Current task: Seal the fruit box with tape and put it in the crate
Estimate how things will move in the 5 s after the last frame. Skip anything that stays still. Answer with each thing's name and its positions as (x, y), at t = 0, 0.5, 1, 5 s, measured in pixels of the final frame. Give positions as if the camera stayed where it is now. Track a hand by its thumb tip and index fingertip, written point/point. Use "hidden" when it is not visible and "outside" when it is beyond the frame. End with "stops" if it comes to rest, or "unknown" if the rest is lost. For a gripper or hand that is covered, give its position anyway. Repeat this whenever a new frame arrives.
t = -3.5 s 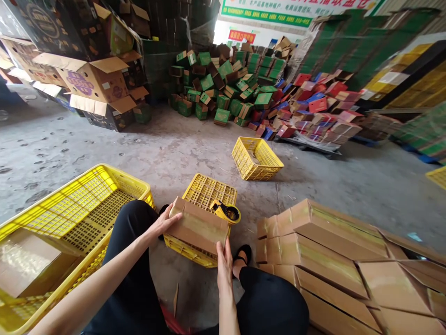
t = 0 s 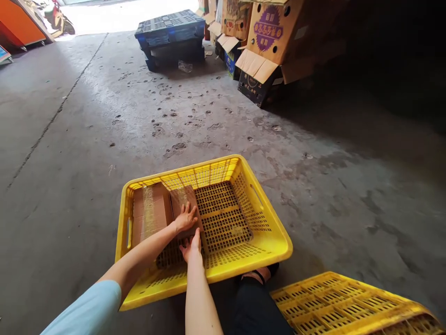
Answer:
taped brown cardboard box: (187, 214) (184, 206) (178, 217) (178, 217)
left hand: (199, 223)/(200, 210) (199, 221)/(197, 208) (258, 274)/(256, 255) unknown

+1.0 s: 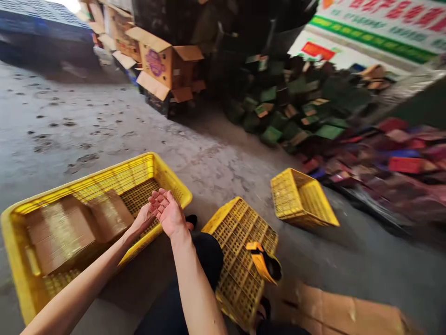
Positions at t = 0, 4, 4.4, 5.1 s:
untaped cardboard box of fruit: hidden (261, 319) (266, 318) (263, 310)
right hand: (170, 190)/(162, 190) outside/(277, 320) outside/(293, 309) (264, 309)/(282, 282)

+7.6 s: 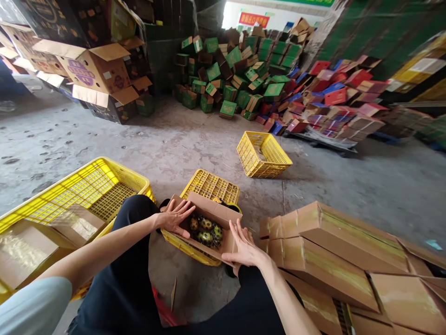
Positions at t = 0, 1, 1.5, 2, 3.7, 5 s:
left hand: (191, 234)/(195, 206) (197, 236)/(199, 207) (195, 237)/(203, 224) (192, 229)/(189, 229) (194, 228)/(203, 223) (198, 218)/(199, 220)
right hand: (223, 258)/(230, 221) (218, 269)/(223, 224) (216, 244)/(216, 227) (223, 240)/(218, 239) (217, 241)/(207, 242) (204, 240)/(202, 248)

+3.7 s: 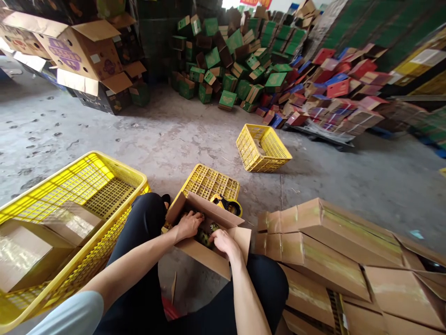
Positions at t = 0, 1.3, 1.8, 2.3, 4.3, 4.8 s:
left hand: (195, 225)/(203, 220) (198, 215)/(200, 217) (197, 208)/(199, 213) unknown
right hand: (218, 239)/(208, 240) (205, 238)/(203, 246) (206, 228)/(203, 216) (220, 226)/(215, 221) (219, 226)/(216, 219) (213, 224)/(212, 219)

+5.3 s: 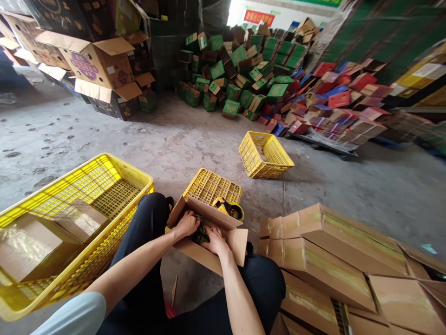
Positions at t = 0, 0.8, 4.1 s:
right hand: (204, 245)/(203, 226) (205, 245)/(201, 230) (203, 245)/(198, 242)

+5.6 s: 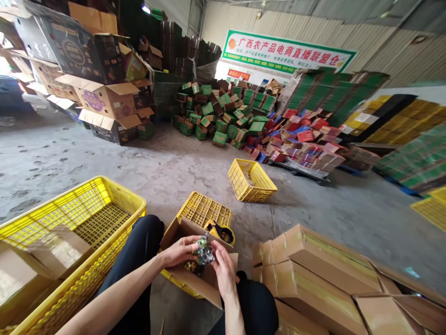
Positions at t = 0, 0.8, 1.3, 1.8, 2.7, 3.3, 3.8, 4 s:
plastic-wrapped green fruit: (203, 250) (200, 254) (202, 251) (201, 252) (194, 254) (196, 249) stops
left hand: (199, 246)/(204, 239) (197, 256)/(200, 241) (198, 248)/(202, 240) (197, 248)/(200, 245) (195, 235)/(201, 249) (196, 239)/(198, 248) (194, 241)/(201, 235) (194, 246)/(201, 235)
right hand: (217, 248)/(212, 240) (209, 249)/(207, 242) (212, 248)/(210, 246) (209, 248)/(205, 245) (197, 245)/(194, 240) (197, 257)/(188, 256) (191, 252)/(194, 258) (197, 250)/(196, 255)

